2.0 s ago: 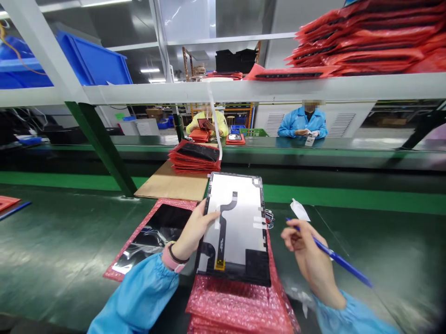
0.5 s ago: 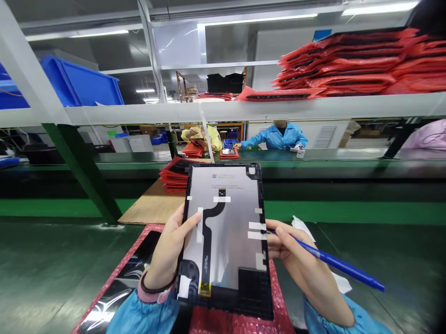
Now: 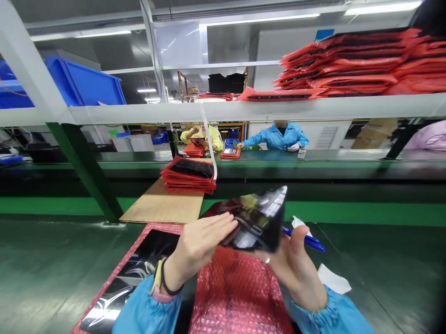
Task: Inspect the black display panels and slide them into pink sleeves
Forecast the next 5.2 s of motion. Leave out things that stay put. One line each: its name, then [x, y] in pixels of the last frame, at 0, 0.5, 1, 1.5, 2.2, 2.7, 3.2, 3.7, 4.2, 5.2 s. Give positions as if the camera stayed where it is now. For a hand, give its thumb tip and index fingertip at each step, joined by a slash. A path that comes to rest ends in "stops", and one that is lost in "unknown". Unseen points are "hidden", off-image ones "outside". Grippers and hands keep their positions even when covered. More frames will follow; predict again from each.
blue pen: [305, 239] [316, 261] [295, 258] [294, 267] [292, 281] [306, 284] [319, 288] [293, 297] [273, 281] [314, 247]
black display panel: [247, 221] [254, 228] [229, 218] [260, 208] [207, 203] [209, 232] [206, 246] [218, 261] [218, 258] [249, 264]
left hand: [218, 233]/[236, 224] [242, 289]/[268, 289] [239, 260]/[254, 260] [200, 205]/[199, 211] [149, 202]/[151, 203] unknown
right hand: [297, 221]/[256, 212] [288, 246]/[263, 222] [265, 240]/[247, 211] unknown

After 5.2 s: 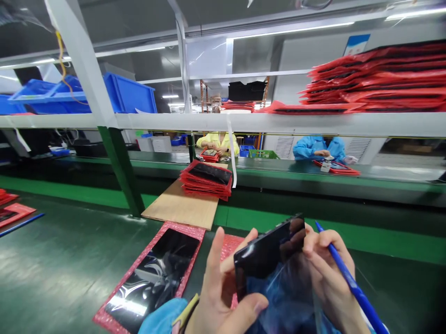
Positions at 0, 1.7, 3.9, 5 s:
blue pen: [349, 277] [348, 262] hidden [321, 298]
black display panel: hidden [241, 286] [134, 285] [158, 288]
pink bubble sleeve: [229, 255] [229, 255] [138, 291] [161, 297]
left hand: [264, 303]/[217, 230] [222, 226]/[230, 206] [138, 262]/[143, 249] [226, 303]/[227, 285]
right hand: [304, 245]/[321, 246] [298, 241]/[306, 232] unknown

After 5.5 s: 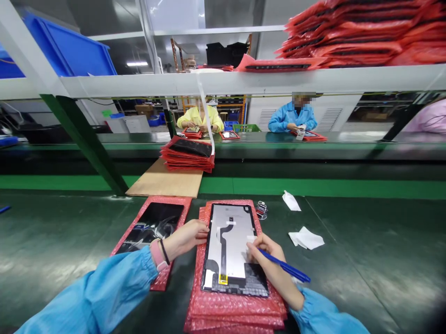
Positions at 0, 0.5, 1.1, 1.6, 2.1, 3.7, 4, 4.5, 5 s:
blue pen: [282, 264] [270, 254] [309, 251] [319, 222] [302, 203] hidden [270, 230] [287, 231] [287, 229]
black display panel: [234, 248] [234, 248] [233, 240] [231, 208] [227, 201] [244, 195] [223, 182] [211, 197] [203, 202]
left hand: [213, 231]/[209, 224] [212, 230]/[210, 224] [225, 230]/[222, 210] [213, 187]/[207, 171] [207, 178]/[202, 162] [188, 172]/[193, 172] [166, 170]/[174, 166] [159, 171]/[160, 175] [157, 170]/[158, 177]
right hand: [248, 240]/[255, 253] [244, 253]/[258, 265] [274, 227]/[272, 233] [275, 206]/[266, 198] [261, 195]/[259, 190] unknown

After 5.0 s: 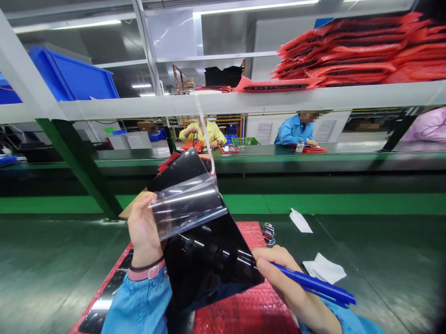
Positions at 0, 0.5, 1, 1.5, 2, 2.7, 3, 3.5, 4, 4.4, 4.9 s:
blue pen: [310, 282] [301, 293] [275, 274] [331, 277] [320, 238] [313, 230] [313, 227] [317, 226] [311, 224] [303, 224] [302, 227]
black display panel: [202, 232] [217, 251] [220, 253] [241, 256] [258, 258] [260, 260] [256, 261] [252, 265] [254, 266] [256, 265] [256, 269]
left hand: [150, 198]/[151, 205] [162, 217]/[177, 220] [164, 226]/[178, 227] [198, 251]/[212, 256] [232, 269]/[191, 220] [246, 281]/[219, 224] [219, 243]/[217, 201] [206, 212]/[209, 188] [206, 213]/[209, 189] [205, 218]/[210, 190] [227, 239]/[210, 191]
right hand: [258, 259]/[246, 284] [240, 261]/[235, 249] [237, 282]/[272, 226] [285, 252]/[305, 264] [285, 216]/[304, 215] [281, 214]/[294, 205] [281, 214]/[294, 204] [294, 218]/[300, 206] [281, 212]/[287, 205] [269, 213]/[280, 202] [267, 213]/[278, 202]

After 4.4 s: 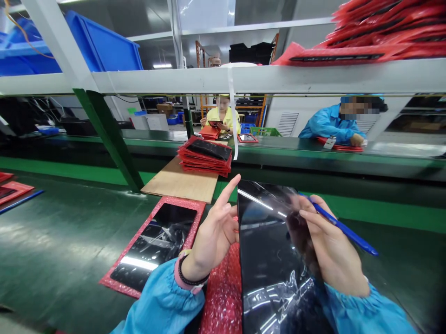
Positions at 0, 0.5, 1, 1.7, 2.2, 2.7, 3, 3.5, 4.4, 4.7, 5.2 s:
blue pen: [343, 227] [342, 231] [307, 224] [317, 268] [305, 293] [308, 294] [312, 287] [322, 298] [311, 293] [323, 289] [409, 294]
black display panel: [280, 260] [281, 264] [246, 282] [250, 282] [253, 281] [252, 287] [172, 262] [166, 260] stops
black display panel: hidden hidden hidden hidden hidden hidden [258, 276] [258, 276] [258, 276] [263, 271] [262, 238]
pink bubble sleeve: [224, 295] [224, 295] [224, 295] [224, 295] [267, 296] [263, 304] [174, 273] [168, 263] stops
left hand: [233, 203]/[238, 176] [259, 230]/[238, 177] [226, 223]/[224, 207] [220, 247]/[218, 237] [235, 255]/[224, 251] [231, 253]/[230, 229] [166, 231]/[172, 214] [143, 222]/[143, 214] [232, 254]/[229, 243] [256, 258]/[254, 250] [252, 217]/[246, 202]
right hand: [300, 209]/[313, 199] [298, 208]/[312, 199] [289, 214]/[294, 214] [294, 247]/[293, 241] [286, 267]/[282, 266] [289, 270]/[284, 266] [290, 263]/[286, 255] [310, 269]/[282, 257] [274, 280]/[295, 300] [285, 268]/[290, 284] [350, 243]/[328, 242]

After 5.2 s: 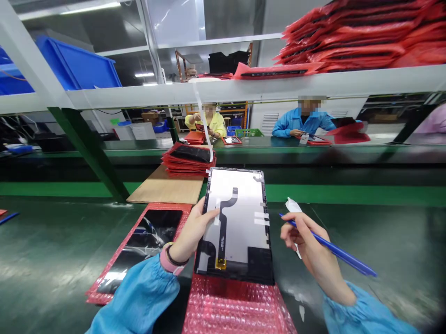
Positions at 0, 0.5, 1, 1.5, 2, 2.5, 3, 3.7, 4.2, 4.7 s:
blue pen: [329, 246] [314, 245] [300, 234] [288, 225] [296, 226] [315, 248] [286, 245] [289, 253] [298, 264] [296, 256]
black display panel: [236, 225] [221, 213] [218, 213] [218, 197] [235, 211] [254, 205] [214, 192] [212, 204] [201, 216] [212, 230]
left hand: [222, 208]/[220, 196] [198, 195]/[191, 175] [199, 192]/[196, 177] [200, 198]/[203, 195] [226, 228]/[241, 218] [199, 194]/[199, 199] [159, 188]/[164, 185] [156, 185]/[159, 183] unknown
right hand: [293, 216]/[282, 220] [261, 217]/[255, 223] [253, 212]/[245, 216] [255, 201]/[250, 196] [277, 208]/[252, 210] [296, 236]/[269, 221] [250, 230]/[247, 192] [244, 235]/[233, 215] [249, 239]/[230, 242] [250, 232]/[240, 230]

